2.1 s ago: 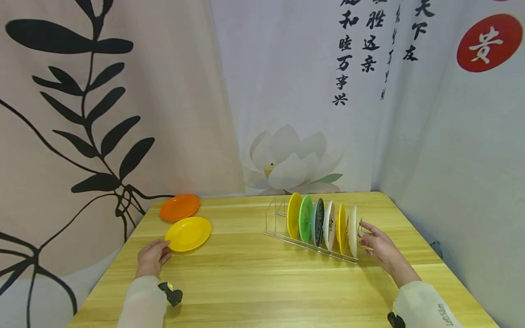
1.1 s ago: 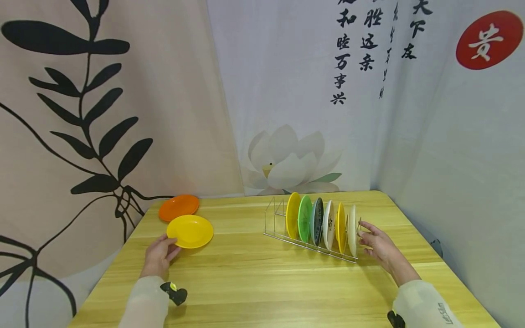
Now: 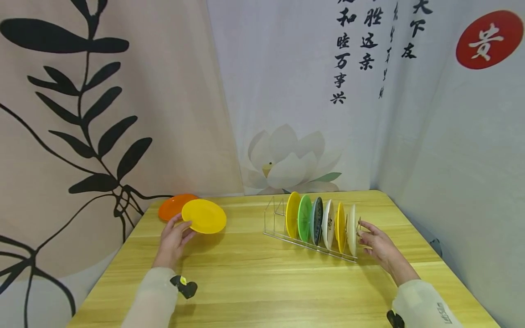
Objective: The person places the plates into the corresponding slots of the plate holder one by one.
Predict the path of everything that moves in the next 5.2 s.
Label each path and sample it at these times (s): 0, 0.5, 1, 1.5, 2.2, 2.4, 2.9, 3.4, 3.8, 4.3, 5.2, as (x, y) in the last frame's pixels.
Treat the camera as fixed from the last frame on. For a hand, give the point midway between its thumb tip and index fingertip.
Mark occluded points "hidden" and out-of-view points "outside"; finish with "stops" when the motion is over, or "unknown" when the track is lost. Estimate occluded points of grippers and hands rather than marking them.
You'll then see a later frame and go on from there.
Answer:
yellow plate: (204, 217) (215, 205) (229, 197) (243, 192) (264, 192) (267, 193) (274, 197) (278, 203) (281, 209) stops
left hand: (182, 217) (194, 205) (207, 195) (222, 188) (246, 186) (250, 187) (260, 191) (268, 196) (270, 200) (265, 201) (231, 204)

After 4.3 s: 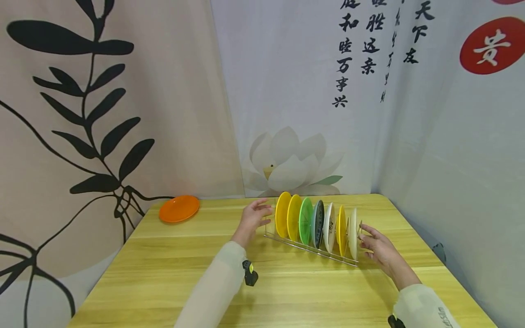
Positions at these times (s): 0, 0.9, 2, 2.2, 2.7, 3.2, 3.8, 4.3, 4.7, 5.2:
left hand: (265, 204) (231, 206) (171, 222) (169, 222) (167, 219) (170, 219) (174, 219) (170, 221) (169, 224) (160, 224)

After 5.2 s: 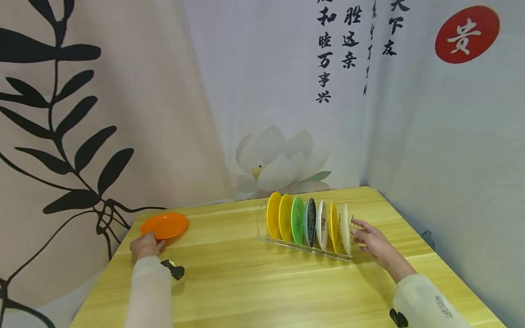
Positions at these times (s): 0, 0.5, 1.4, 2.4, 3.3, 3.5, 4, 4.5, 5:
orange plate: (165, 226) (164, 231) (192, 209) (237, 194) (255, 199) (258, 200) (261, 203) (262, 213) (262, 213)
left hand: (147, 236) (145, 239) (171, 213) (217, 197) (239, 200) (243, 201) (249, 205) (250, 211) (252, 215)

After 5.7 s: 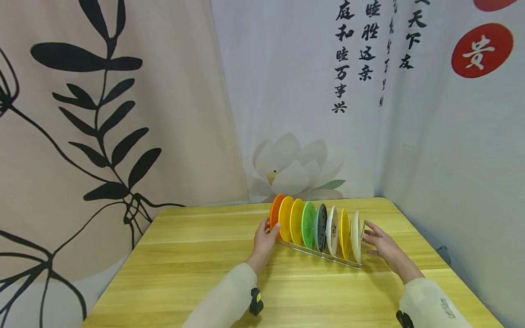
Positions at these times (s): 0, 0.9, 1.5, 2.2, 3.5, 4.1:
yellow plate: (285, 219) (279, 208) (278, 202) (277, 202) (282, 190) (287, 187)
orange plate: (275, 213) (273, 200) (273, 197) (271, 197) (279, 185) (286, 182)
wire plate rack with plates: (317, 234) (307, 232) (304, 233) (304, 231) (298, 227) (292, 224)
left hand: (269, 220) (264, 209) (264, 210) (299, 239) (287, 240) (272, 236)
right hand: (360, 228) (350, 239) (350, 235) (344, 230) (326, 238) (312, 240)

